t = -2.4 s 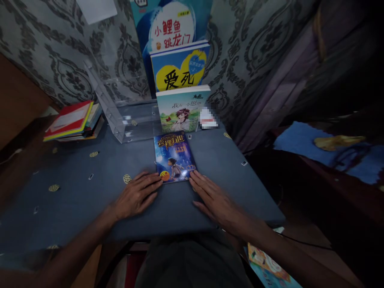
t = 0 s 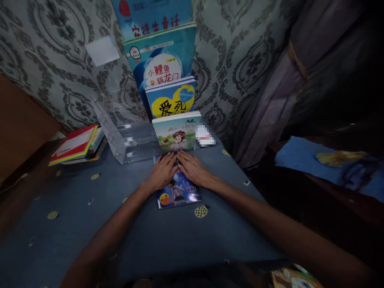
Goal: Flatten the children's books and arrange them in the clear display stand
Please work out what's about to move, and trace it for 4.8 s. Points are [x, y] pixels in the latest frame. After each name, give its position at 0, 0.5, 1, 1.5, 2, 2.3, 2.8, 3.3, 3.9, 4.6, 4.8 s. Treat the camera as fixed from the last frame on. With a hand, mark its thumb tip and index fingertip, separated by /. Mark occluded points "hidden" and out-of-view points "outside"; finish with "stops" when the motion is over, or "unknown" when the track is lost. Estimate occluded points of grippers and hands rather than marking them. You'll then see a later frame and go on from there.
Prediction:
dark blue paperback with gold title: [176, 183] [176, 183] [174, 180] [169, 178] [175, 180] stops
left hand: [177, 167]/[177, 157] [166, 167]/[166, 159] [158, 166]/[154, 156] [156, 165]/[155, 154] [156, 193]/[175, 182] [153, 197]/[174, 185] [165, 202]/[173, 184] [168, 181]/[169, 168] [161, 169]/[162, 161] stops
right hand: [178, 165]/[174, 155] [180, 165]/[177, 155] [184, 167]/[179, 158] [179, 167]/[177, 168] [194, 174]/[181, 171] [196, 176]/[182, 171] [189, 177]/[182, 167] [186, 174]/[182, 165] [162, 168]/[156, 159] [175, 163]/[170, 156] [182, 161]/[174, 156]

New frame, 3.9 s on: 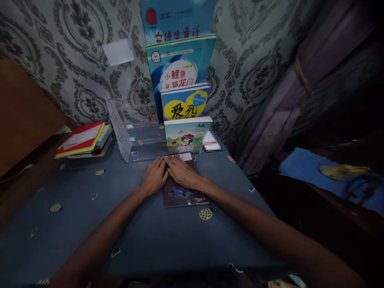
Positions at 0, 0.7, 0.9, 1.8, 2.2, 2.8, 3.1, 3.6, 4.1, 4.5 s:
left hand: [167, 170]/[168, 161] [169, 169]/[168, 162] [168, 169]/[168, 162] [169, 169]/[168, 161] [181, 173]/[185, 165] [189, 179]/[198, 174] [191, 183]/[201, 178] [195, 196]/[204, 191] [196, 206]/[207, 200] [196, 207]/[202, 201]
right hand: [168, 169]/[163, 159] [181, 165]/[176, 158] [188, 163]/[180, 158] [191, 161]/[184, 158] [193, 161]/[184, 157] [193, 160]/[185, 155] [192, 161]/[185, 155] [191, 162]/[185, 155] [191, 163]/[184, 157] [195, 181]/[186, 171]

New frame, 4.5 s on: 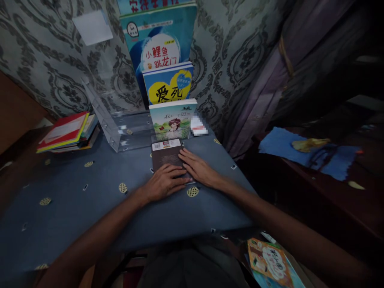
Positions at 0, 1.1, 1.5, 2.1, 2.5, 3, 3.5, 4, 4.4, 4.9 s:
dark blue paperback with gold title: [171, 161] [171, 161] [171, 161] [171, 161] [171, 161] [171, 161] [171, 161] [171, 161] [173, 167] [177, 197]
left hand: [184, 186]/[190, 181] [151, 199]/[166, 188] [153, 198]/[163, 189] [158, 167]/[162, 159] [163, 178]/[169, 170] [168, 169]/[173, 161] [169, 154]/[171, 145] [164, 154]/[167, 146] [161, 159]/[164, 151] [162, 184]/[167, 170]
right hand: [184, 164]/[175, 156] [187, 193]/[180, 176] [186, 192]/[178, 177] [183, 193]/[174, 180] [182, 193]/[173, 181] [175, 176]/[168, 166] [173, 153]/[167, 146] [176, 150]/[171, 144] [180, 157]/[174, 149] [189, 184]/[177, 175]

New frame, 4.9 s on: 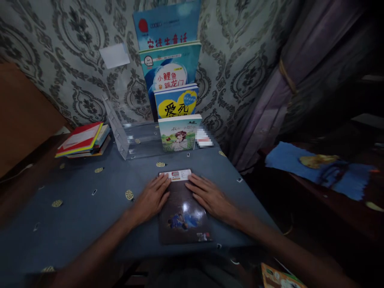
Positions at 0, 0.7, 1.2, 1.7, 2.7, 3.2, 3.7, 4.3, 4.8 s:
dark blue paperback with gold title: [182, 206] [186, 231] [182, 185] [179, 157] [177, 159] [112, 116] [104, 118] [125, 127] [137, 125]
left hand: [167, 193]/[172, 179] [168, 211]/[174, 194] [149, 187]/[168, 180] [170, 166]/[167, 163] [170, 167]/[167, 173] [126, 132]/[124, 134] [115, 130]/[113, 129] [128, 138]/[126, 138] [142, 134]/[139, 136]
right hand: [194, 195]/[183, 185] [213, 239]/[193, 224] [202, 181]/[194, 181] [189, 160]/[196, 168] [190, 120]/[187, 123] [189, 129]/[187, 130] [190, 134]/[192, 129] [190, 135]/[192, 130] unknown

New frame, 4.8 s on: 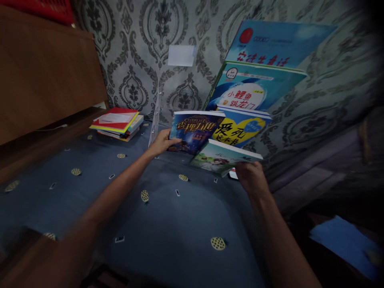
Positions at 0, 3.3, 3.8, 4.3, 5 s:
dark blue paperback with gold title: [193, 132] [203, 134] [230, 137] [233, 135] [230, 134]
left hand: [183, 140]/[177, 140] [193, 153]/[192, 143] [202, 159]/[200, 150] [215, 145]/[210, 139] [209, 145]/[201, 138]

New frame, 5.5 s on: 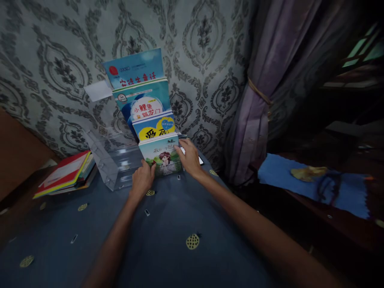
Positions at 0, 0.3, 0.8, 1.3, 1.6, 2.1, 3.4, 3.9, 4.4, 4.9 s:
left hand: [154, 164]/[146, 163] [154, 164]/[146, 162] [152, 163]/[148, 160] [149, 163]/[147, 159] [148, 163]/[146, 158] [147, 163]/[143, 149] [145, 160]/[140, 143] [146, 158]/[143, 148] [145, 157]/[145, 155] [145, 157]/[146, 156]

